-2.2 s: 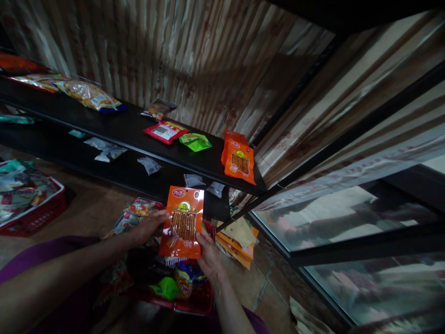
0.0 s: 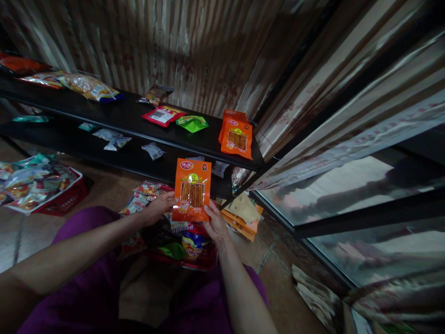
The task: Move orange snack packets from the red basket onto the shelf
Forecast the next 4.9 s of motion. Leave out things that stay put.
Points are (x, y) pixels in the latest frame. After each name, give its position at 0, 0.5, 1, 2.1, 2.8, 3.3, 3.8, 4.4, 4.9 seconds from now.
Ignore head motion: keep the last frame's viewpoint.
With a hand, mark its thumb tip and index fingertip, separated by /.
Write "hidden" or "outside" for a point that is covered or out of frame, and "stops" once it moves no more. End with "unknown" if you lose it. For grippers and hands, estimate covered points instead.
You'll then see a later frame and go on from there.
orange snack packet: (192, 190) (193, 192) (194, 189) (185, 176) (182, 183) (181, 180) (202, 190) (250, 139) (242, 137)
left hand: (183, 201)/(184, 199) (181, 204)/(182, 201) (182, 201)/(182, 199) (187, 190)/(193, 185) (175, 180)/(185, 190) (175, 182)/(184, 188) (190, 198)/(194, 192) (239, 148)/(241, 146) (232, 141)/(230, 142)
right hand: (203, 207)/(203, 199) (204, 208)/(204, 200) (205, 205)/(204, 196) (191, 205)/(186, 194) (174, 212)/(172, 198) (176, 211)/(181, 193) (207, 204)/(206, 194) (262, 154)/(264, 146) (254, 148)/(259, 139)

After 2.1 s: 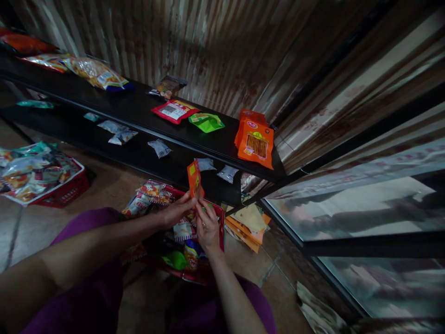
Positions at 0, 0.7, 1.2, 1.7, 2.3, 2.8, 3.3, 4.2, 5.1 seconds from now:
orange snack packet: (195, 181) (191, 188) (190, 186) (214, 199) (280, 146) (264, 141) (258, 145) (256, 147) (255, 148)
left hand: (197, 199)/(203, 192) (183, 185)/(193, 196) (184, 188)/(192, 194) (201, 209)/(204, 201) (266, 157)/(268, 154) (252, 145)/(249, 146) (246, 149)/(243, 138) (252, 146)/(242, 143) (250, 145)/(242, 137)
right hand: (199, 215)/(195, 202) (180, 222)/(180, 206) (182, 220)/(189, 200) (219, 217)/(218, 204) (292, 166)/(294, 156) (277, 156)/(282, 145) (270, 157)/(273, 148) (266, 149)/(269, 149) (263, 149)/(268, 148)

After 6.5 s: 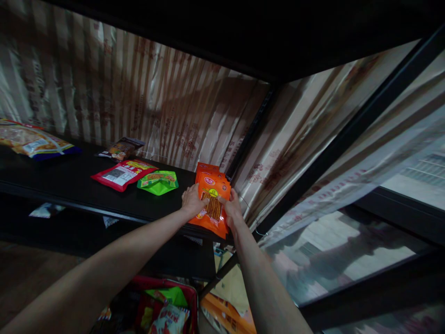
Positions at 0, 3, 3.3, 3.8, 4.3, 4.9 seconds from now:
left hand: (207, 200)/(199, 184) (207, 184)/(196, 179) (206, 174)/(196, 169) (205, 173)/(203, 172) unknown
right hand: (218, 197)/(228, 186) (220, 184)/(223, 184) stops

